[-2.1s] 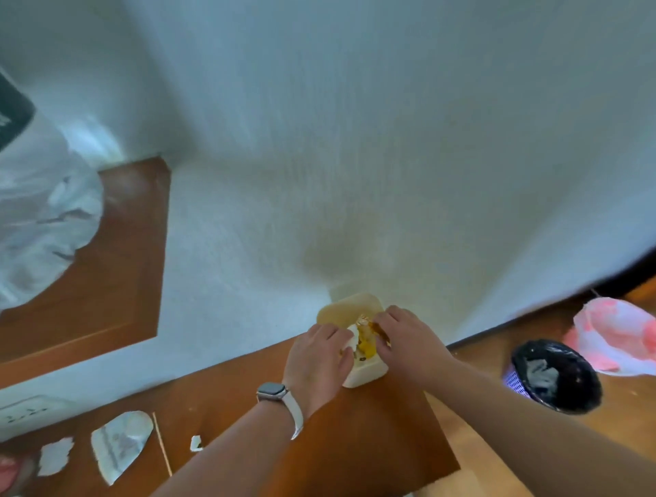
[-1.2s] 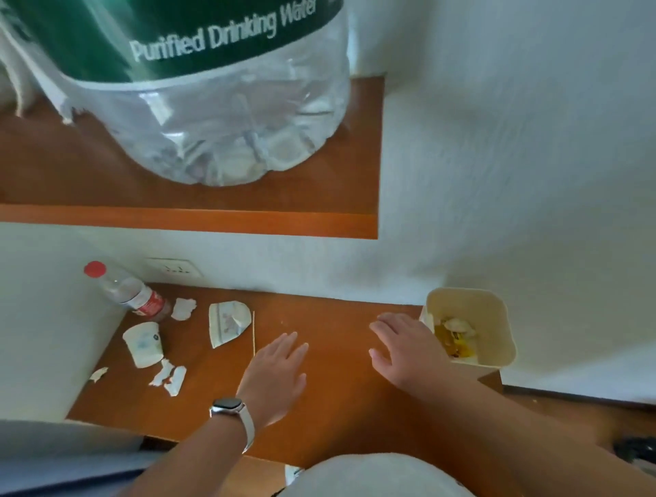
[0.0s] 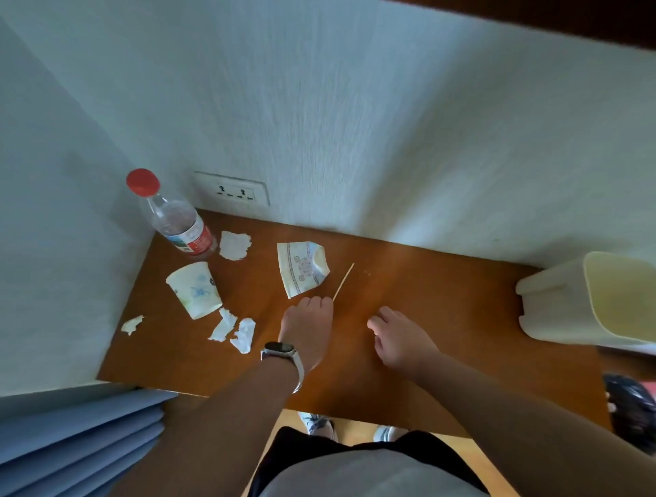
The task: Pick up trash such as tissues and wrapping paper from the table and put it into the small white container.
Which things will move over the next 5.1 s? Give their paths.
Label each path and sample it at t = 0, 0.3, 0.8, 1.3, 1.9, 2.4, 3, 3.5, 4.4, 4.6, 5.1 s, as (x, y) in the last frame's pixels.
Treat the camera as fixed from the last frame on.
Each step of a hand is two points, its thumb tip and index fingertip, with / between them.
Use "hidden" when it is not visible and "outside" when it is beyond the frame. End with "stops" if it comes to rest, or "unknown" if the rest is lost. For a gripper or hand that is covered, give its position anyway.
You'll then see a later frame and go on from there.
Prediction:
flattened patterned paper cup: (302, 266) (302, 266) (302, 266) (302, 266) (302, 266) (302, 266) (302, 266) (302, 265) (332, 284) (365, 277) (549, 278)
wooden skewer: (341, 285) (348, 292) (400, 302) (604, 301) (655, 332) hidden hidden hidden hidden hidden hidden
tiny twisted tissue scrap: (386, 328) (393, 339) (468, 336) (606, 315) (638, 299) hidden hidden hidden hidden hidden hidden
oblong white tissue piece: (244, 335) (244, 335) (244, 335) (244, 335) (244, 335) (244, 335) (248, 332) (251, 329) (279, 308) (313, 292) (530, 287)
left hand: (333, 318)/(328, 306) (332, 314)/(328, 309) (382, 323)/(378, 327) (577, 314)/(571, 320) (650, 307)/(626, 300) (545, 315)/(535, 284) (294, 330)/(284, 300) (245, 343)/(248, 326) (274, 325)/(278, 316) (309, 306)/(311, 299) (509, 289)/(509, 287)
right hand: (376, 332)/(368, 322) (394, 337)/(384, 330) (469, 335)/(456, 322) (613, 317)/(608, 308) outside/(651, 305) (594, 312)/(573, 277) (369, 314)/(360, 274) (318, 285)/(305, 247) (345, 293)/(346, 273) (383, 290)/(385, 270) (585, 300)/(594, 282)

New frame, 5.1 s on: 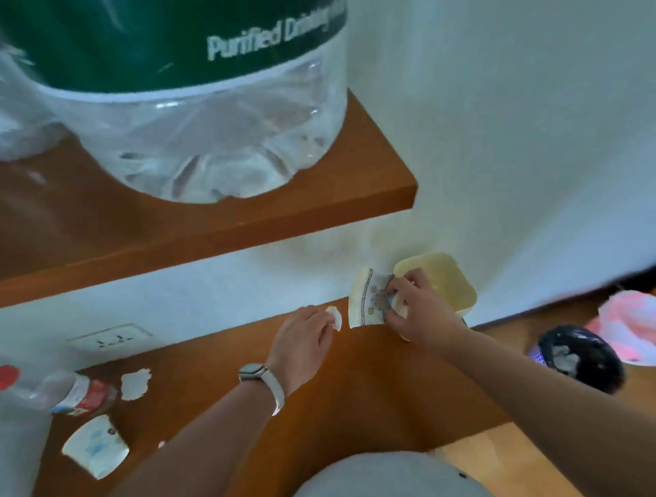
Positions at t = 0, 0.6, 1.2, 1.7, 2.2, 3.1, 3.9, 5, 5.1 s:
white paper cup: (96, 446) (96, 446) (96, 446) (96, 446) (96, 446) (95, 448) (184, 378) (451, 272) (438, 272)
flattened patterned paper cup: (370, 298) (440, 277) (431, 284) (423, 290) stops
oblong white tissue piece: (334, 318) hidden hidden (433, 297) hidden hidden hidden hidden hidden
ragged white tissue strip: (161, 444) (161, 444) (161, 444) (161, 444) (124, 471) outside (140, 408) (397, 295) (417, 286)
left hand: (330, 324)/(333, 322) (433, 283)/(434, 278) (385, 317)/(379, 301) (224, 411)/(219, 390) (159, 470)/(170, 446) outside (129, 420)/(130, 410) (443, 284)/(450, 282) (434, 280)/(439, 279)
right hand: (383, 307)/(386, 291) (462, 282)/(461, 267) (405, 289)/(396, 276) (287, 360)/(276, 334) (171, 440)/(158, 408) (84, 481)/(65, 426) (164, 419)/(158, 357) (465, 281)/(474, 241) (458, 278)/(458, 245)

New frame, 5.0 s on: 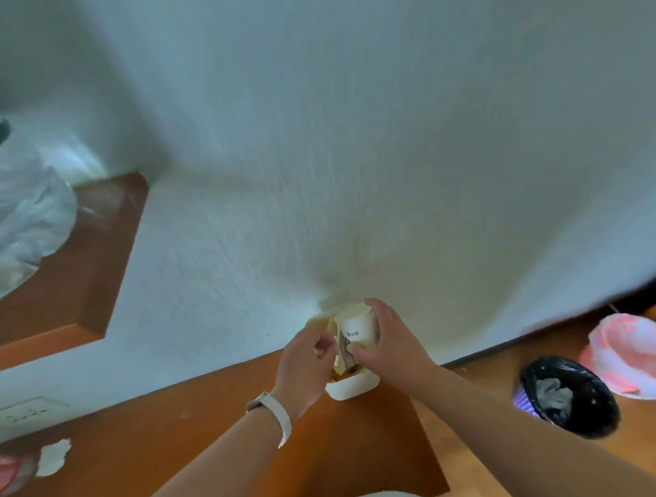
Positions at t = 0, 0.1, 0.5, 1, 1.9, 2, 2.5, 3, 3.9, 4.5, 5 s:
white paper cup: (358, 327) (348, 325) (340, 344) (350, 355) stops
ragged white tissue strip: (291, 359) (313, 347) hidden hidden hidden hidden hidden hidden hidden hidden hidden
squarish white tissue piece: (53, 457) (53, 457) (53, 457) (53, 457) (53, 457) (53, 457) (50, 468) (52, 490) (220, 375) (343, 311) (349, 322)
small cream paper scrap: outside outside outside outside outside outside hidden hidden (172, 408) hidden hidden
left hand: (332, 347)/(337, 345) (324, 342)/(328, 341) (284, 366)/(282, 365) (148, 473)/(138, 440) outside outside outside outside (180, 397)/(184, 393) (321, 342)/(325, 340) (304, 346)/(307, 330)
right hand: (349, 344)/(364, 297) (346, 340)/(352, 302) (324, 336)/(327, 323) (213, 407)/(214, 381) outside outside/(10, 487) (46, 489)/(45, 477) outside (213, 373)/(214, 376) (348, 319)/(349, 322) (336, 320)/(340, 321)

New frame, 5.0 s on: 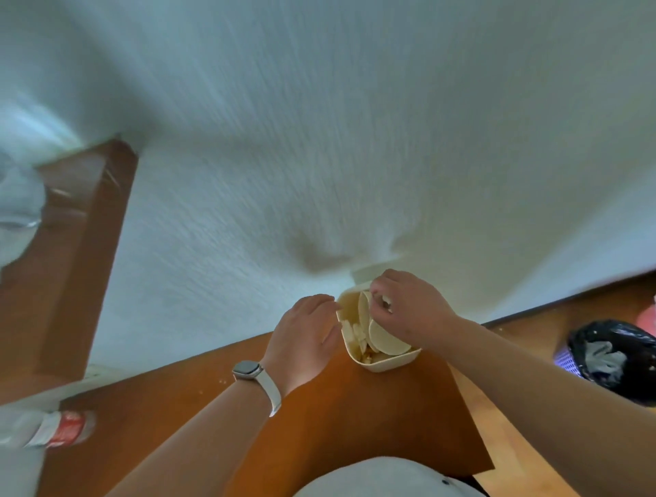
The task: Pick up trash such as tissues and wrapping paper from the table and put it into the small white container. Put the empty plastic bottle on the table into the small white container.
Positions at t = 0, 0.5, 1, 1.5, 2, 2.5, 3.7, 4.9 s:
plastic bottle with red cap: (39, 428) (39, 428) (39, 428) (39, 428) (32, 424) (40, 435) (270, 324) (362, 308)
white paper cup: (387, 337) (387, 337) hidden hidden hidden hidden hidden (389, 317)
squarish white tissue piece: (386, 302) (368, 315) hidden hidden hidden hidden hidden hidden
left hand: (337, 326)/(339, 307) (227, 406)/(218, 368) (57, 496)/(49, 465) (2, 476)/outside outside outside (232, 325)/(227, 306) (370, 331)/(341, 294)
right hand: (371, 298)/(376, 298) (256, 370)/(252, 333) (105, 445)/(110, 403) (57, 454)/(75, 415) (52, 425)/(79, 416) (73, 421)/(100, 423) (311, 359)/(310, 355) (400, 308)/(402, 315)

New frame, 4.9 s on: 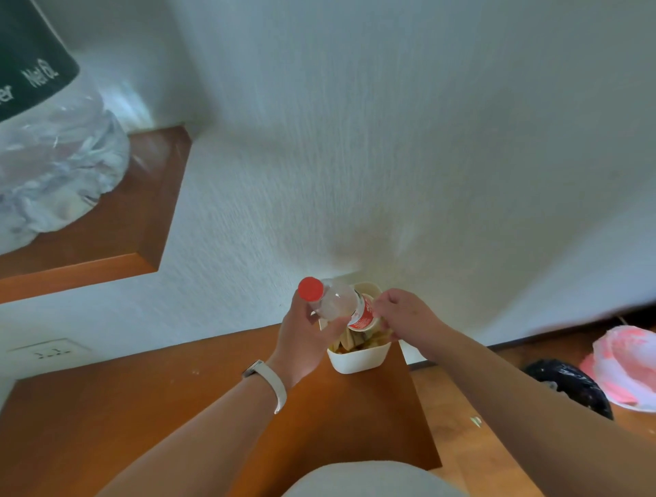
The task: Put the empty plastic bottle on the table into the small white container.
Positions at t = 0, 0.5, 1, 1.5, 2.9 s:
plastic bottle with red cap: (343, 305) (331, 326) (324, 335) (298, 315) (328, 299)
white paper cup: (366, 316) (366, 328) (363, 329) (357, 332) (362, 335)
left hand: (351, 318)/(329, 285) (342, 349)/(327, 314) (328, 361)/(311, 329) (279, 318)/(270, 309) (295, 298)/(290, 301)
right hand: (377, 304)/(377, 312) (368, 319)/(369, 312) (361, 336)/(361, 324) (360, 338)/(358, 316) (375, 332)/(370, 315)

